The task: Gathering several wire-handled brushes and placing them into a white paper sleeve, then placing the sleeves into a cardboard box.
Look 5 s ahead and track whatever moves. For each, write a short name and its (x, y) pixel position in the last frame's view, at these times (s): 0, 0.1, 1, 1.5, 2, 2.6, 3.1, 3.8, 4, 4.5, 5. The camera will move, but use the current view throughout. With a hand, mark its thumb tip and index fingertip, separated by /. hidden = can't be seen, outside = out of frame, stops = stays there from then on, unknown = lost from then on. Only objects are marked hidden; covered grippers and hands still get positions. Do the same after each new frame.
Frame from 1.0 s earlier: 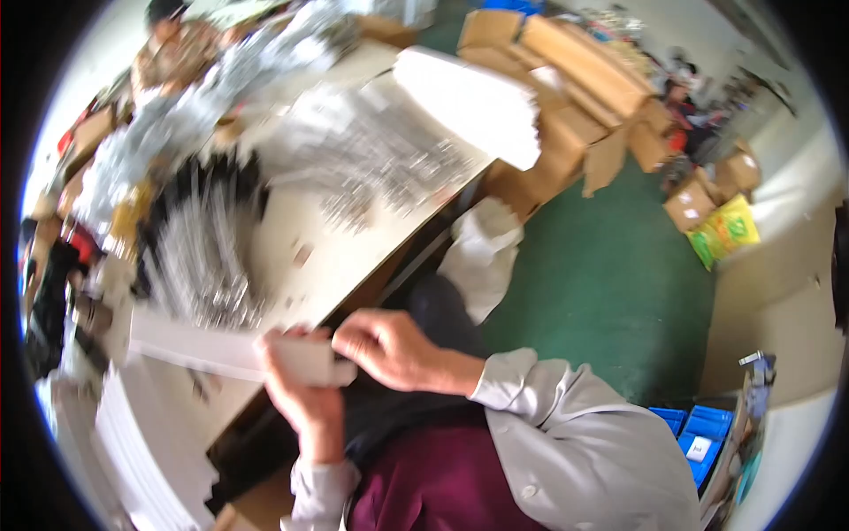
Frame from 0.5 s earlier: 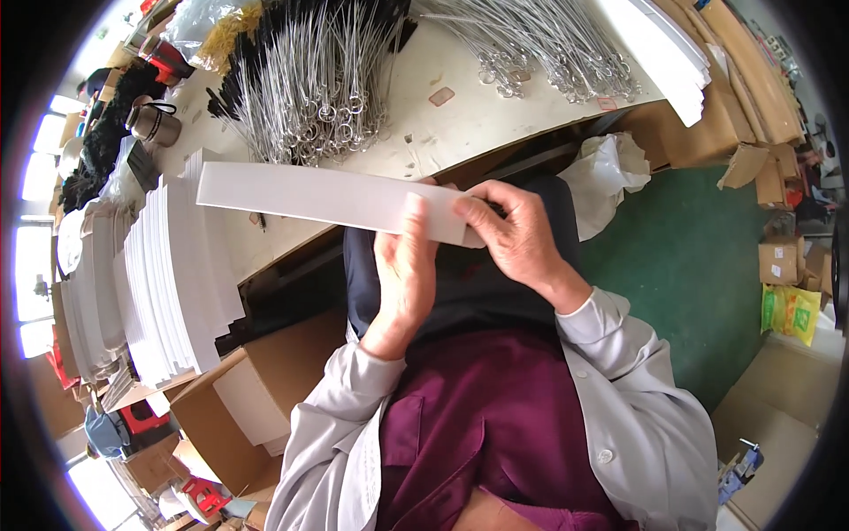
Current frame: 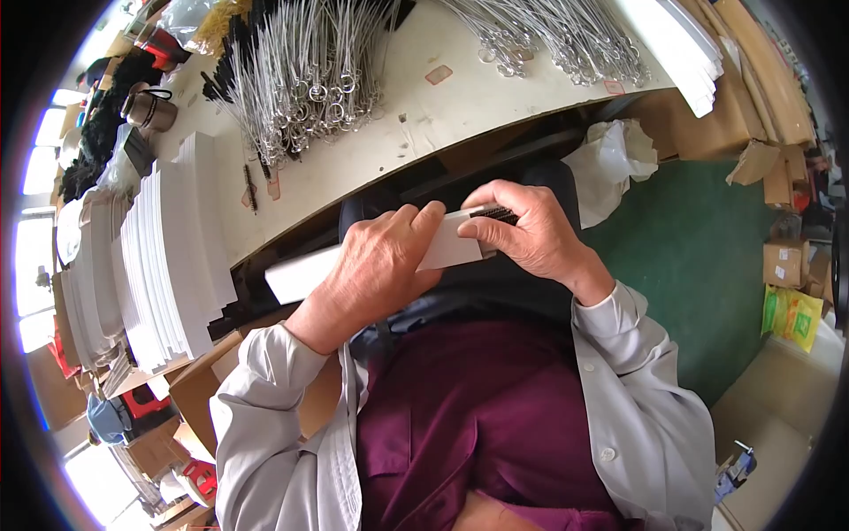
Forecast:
long white paper sleeve of brushes: (378, 259) (381, 263) (397, 286) (406, 288) (414, 288) (426, 290) (431, 292) (430, 291) (424, 288) (388, 300) (225, 229)
left hand: (430, 267)/(438, 207) (429, 263)/(434, 208) (441, 271)/(427, 226) (455, 281)/(435, 223) (464, 286)/(451, 221) (463, 275)/(445, 237) (463, 276)/(450, 242) (462, 278)/(445, 238) (457, 275)/(436, 234) (402, 296)/(389, 275) (222, 213)/(217, 215)
right hand: (465, 228)/(470, 210) (478, 219)/(479, 200) (486, 204)/(484, 207) (467, 245)/(455, 225) (478, 246)/(467, 217) (464, 249)/(462, 252) (469, 244)/(470, 252) (457, 261)/(455, 233) (446, 267)/(442, 230) (440, 218)/(428, 192) (452, 113)/(447, 106)

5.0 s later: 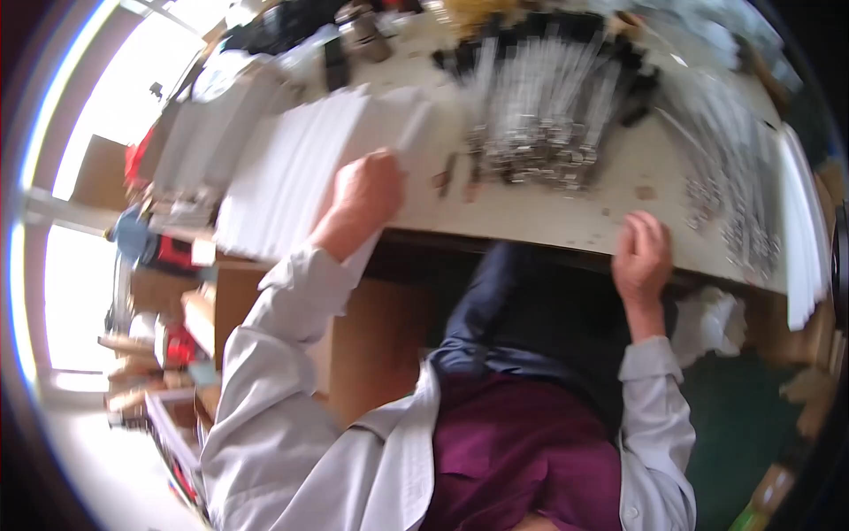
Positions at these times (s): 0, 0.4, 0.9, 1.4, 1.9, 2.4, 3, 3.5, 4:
left hand: (391, 177)/(384, 175) (385, 163)/(379, 130) (635, 233)/(629, 208) (618, 263)/(619, 216) (590, 254)/(597, 208) (573, 252)/(580, 212) (710, 358)/(713, 322) (770, 370)/(753, 354) (786, 312)/(768, 304)
right hand: (628, 224)/(627, 216) (605, 227)/(607, 219) (590, 230)/(596, 220) (573, 252)/(578, 245) (671, 352)/(663, 354) (697, 405)/(688, 407) (707, 459)/(700, 460) unknown

